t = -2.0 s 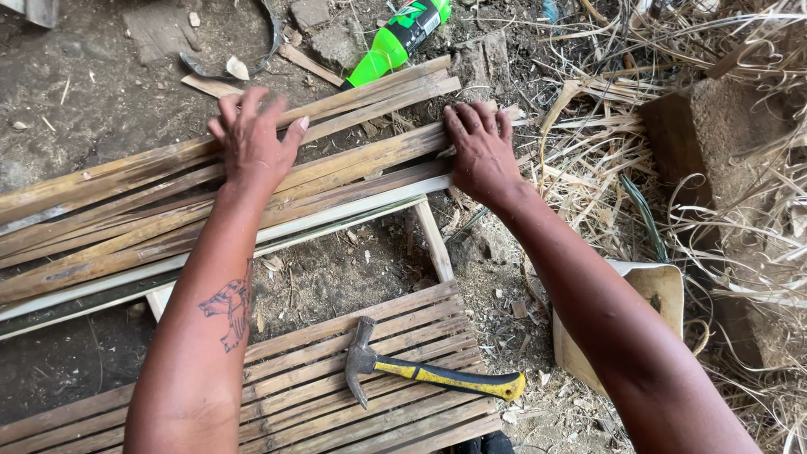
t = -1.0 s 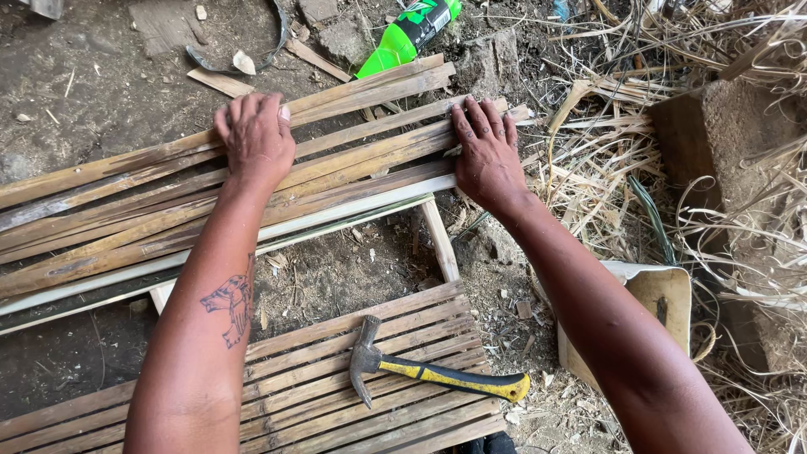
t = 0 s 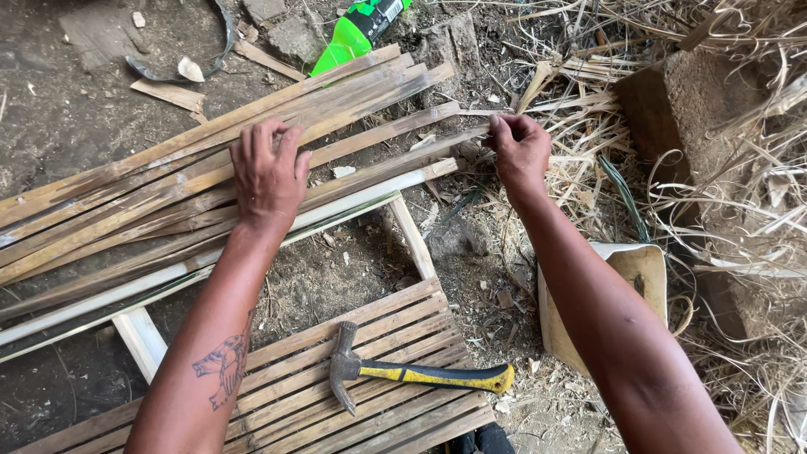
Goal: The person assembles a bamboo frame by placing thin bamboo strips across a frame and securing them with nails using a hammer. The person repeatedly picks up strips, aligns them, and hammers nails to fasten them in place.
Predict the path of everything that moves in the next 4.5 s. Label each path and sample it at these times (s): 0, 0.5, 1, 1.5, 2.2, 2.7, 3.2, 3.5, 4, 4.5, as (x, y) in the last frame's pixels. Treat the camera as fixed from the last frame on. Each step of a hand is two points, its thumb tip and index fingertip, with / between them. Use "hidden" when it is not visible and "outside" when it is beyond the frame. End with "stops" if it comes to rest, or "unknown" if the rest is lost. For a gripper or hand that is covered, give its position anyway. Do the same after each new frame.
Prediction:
left hand: (310, 152)/(298, 130) (337, 189)/(330, 172) (339, 188)/(336, 181) (320, 175)/(311, 149) (297, 165)/(294, 173) (323, 184)/(297, 170) (323, 211)/(297, 192) (300, 205)/(284, 179) (235, 341)/(234, 334) (221, 387)/(228, 370)
right hand: (496, 119)/(492, 122) (492, 123)/(491, 107) (442, 165)/(454, 165) (452, 162)/(456, 162) (455, 95)/(449, 98) (449, 107)/(446, 107) (472, 118)/(463, 116) (472, 130)/(466, 119) (357, 337)/(341, 317) (390, 418)/(349, 396)

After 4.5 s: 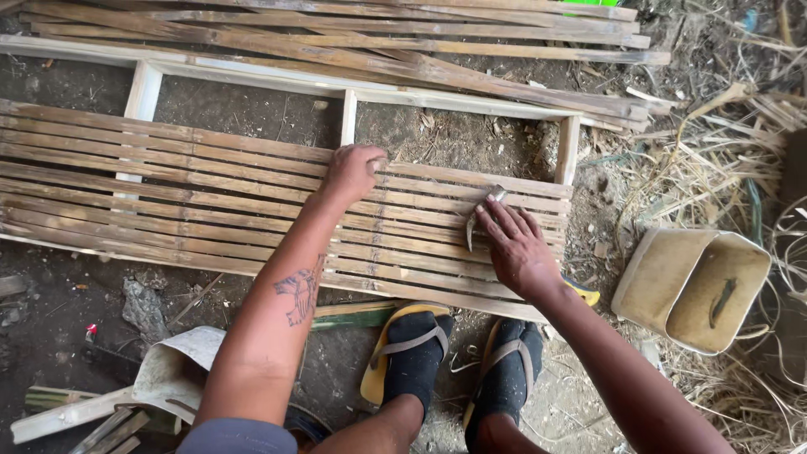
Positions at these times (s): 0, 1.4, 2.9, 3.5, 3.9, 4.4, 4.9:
long tan bamboo strip: hidden hidden outside (520, 29) (556, 49) (595, 104) (544, 127)
long brown bamboo strip: hidden hidden (512, 45) (465, 59) (426, 70) (453, 78) (394, 96)
left hand: (376, 172)/(387, 163) (493, 67)/(503, 51) (494, 63)/(496, 37) (501, 52)/(502, 37) (516, 88)/(520, 63) (529, 99)/(550, 83) (498, 106)/(500, 114)
right hand: (494, 249)/(479, 210) (631, 119)/(648, 106) outside outside outside outside outside/(786, 179)

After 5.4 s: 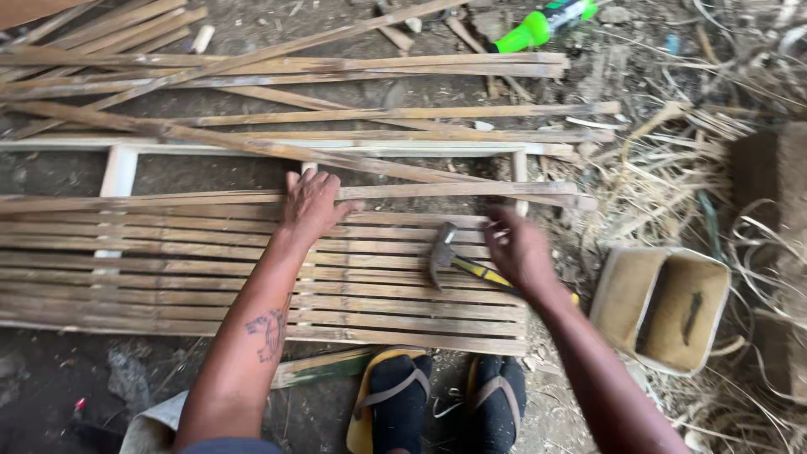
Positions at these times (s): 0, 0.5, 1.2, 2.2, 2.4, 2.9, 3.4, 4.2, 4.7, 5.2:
claw hammer with yellow and black handle: (483, 272) (483, 272) (483, 272) (483, 272) (483, 272) (483, 272) (483, 272) (507, 271) (587, 254) (583, 243)
long tan bamboo strip: (271, 197) (242, 187) (278, 191) (345, 190) (345, 190) (345, 190) (345, 190) (345, 190) (350, 176) (341, 175)
long brown bamboo strip: (303, 154) (282, 150) (362, 120) stops
left hand: (355, 206)/(335, 194) (337, 178)/(328, 193) (299, 176)/(297, 204) (384, 173)/(380, 170) (542, 248)/(541, 242) (560, 281)/(561, 276) (574, 282)/(578, 273) (527, 217)/(526, 214) (535, 185)/(537, 181) (542, 193)/(539, 190)
right hand: (484, 228)/(490, 211) (523, 222)/(548, 195) (534, 205)/(537, 206) (639, 236)/(633, 231) (652, 263)/(658, 252) (664, 283)/(664, 280) (668, 273)/(669, 270) (513, 290)/(537, 263) (584, 288)/(581, 291) (585, 273)/(585, 263)

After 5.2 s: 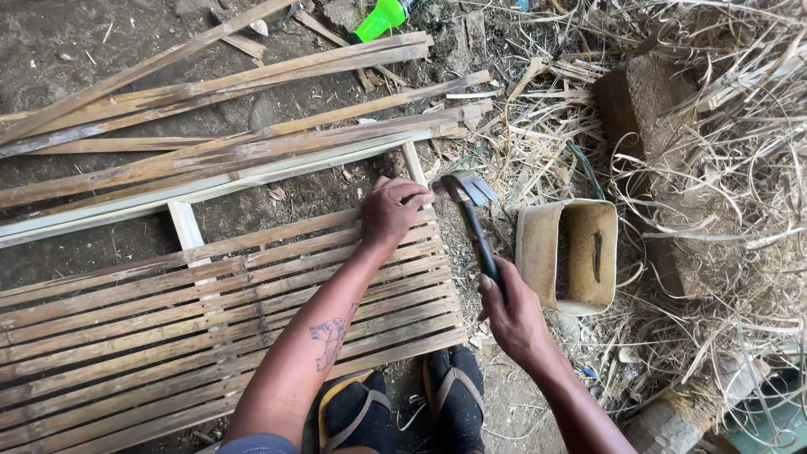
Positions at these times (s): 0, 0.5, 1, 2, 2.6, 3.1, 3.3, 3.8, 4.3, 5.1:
claw hammer with yellow and black handle: (479, 240) (467, 242) (476, 252) (459, 232) (480, 256) (605, 260) (626, 259) (623, 257) (429, 222) (235, 272)
long tan bamboo strip: (199, 252) (197, 255) (204, 254) (200, 236) (200, 236) (200, 236) (200, 236) (200, 236) (200, 236) (47, 278)
left hand: (429, 199)/(425, 197) (424, 202)/(422, 202) (407, 205)/(404, 208) (404, 206)/(403, 206) (407, 202)/(404, 203) (527, 258)/(537, 253) (567, 234)/(559, 230) (573, 217)/(571, 217) (231, 167)/(231, 169) (175, 244)/(177, 241)
right hand: (483, 277)/(483, 264) (472, 271)/(482, 278) (476, 277)/(470, 290) (466, 269)/(475, 280) (478, 278)/(481, 275) (580, 285)/(561, 294) (603, 287)/(586, 295) (597, 278)/(575, 281) (443, 260)/(444, 272) (252, 300)/(278, 301)

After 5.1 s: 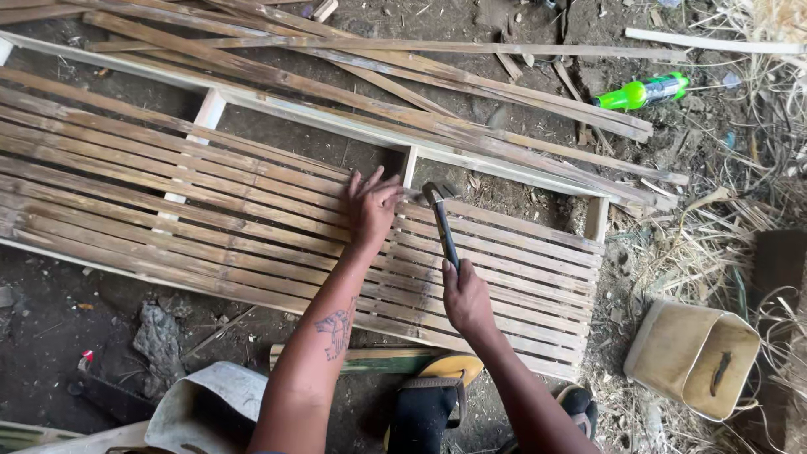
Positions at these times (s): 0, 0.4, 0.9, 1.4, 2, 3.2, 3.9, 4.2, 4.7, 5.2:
claw hammer with yellow and black handle: (445, 235) (434, 228) (443, 240) (434, 238) (422, 213) (492, 330) (481, 311) stops
left hand: (399, 190)/(402, 189) (398, 190)/(400, 188) (384, 189)/(388, 177) (383, 186)/(383, 172) (382, 186)/(382, 175) (411, 211)/(399, 196) (592, 351)/(604, 338) (587, 337)/(596, 328) (583, 289)/(591, 277) (530, 205)/(534, 201)
right hand: (446, 262)/(456, 275) (438, 262)/(444, 274) (443, 271)/(439, 291) (436, 251)/(425, 270) (421, 248)/(423, 258) (532, 349)/(546, 340) (652, 348)/(648, 347) (681, 364)/(675, 358) (582, 282)/(582, 293) (595, 213)/(593, 215)

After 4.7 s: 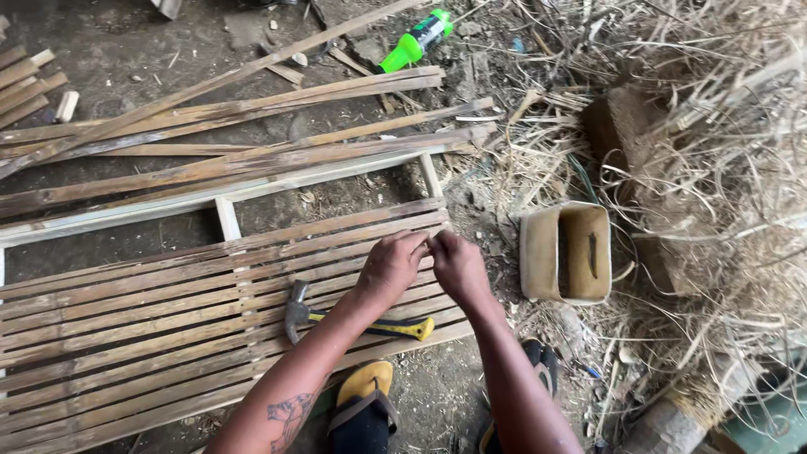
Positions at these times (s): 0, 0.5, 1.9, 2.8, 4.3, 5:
long bamboo strip with pale underside: hidden hidden (313, 162) (309, 161) (272, 141) (270, 204)
left hand: (429, 247)/(430, 233) (359, 197)/(361, 191) (368, 197)/(366, 193) (367, 203)/(367, 196) (345, 211)/(345, 206) (271, 199)/(280, 205)
right hand: (431, 239)/(439, 247) (409, 175)/(412, 176) (381, 163)/(393, 140) (371, 157)/(383, 165) (371, 163)/(384, 119) (433, 207)/(441, 203)

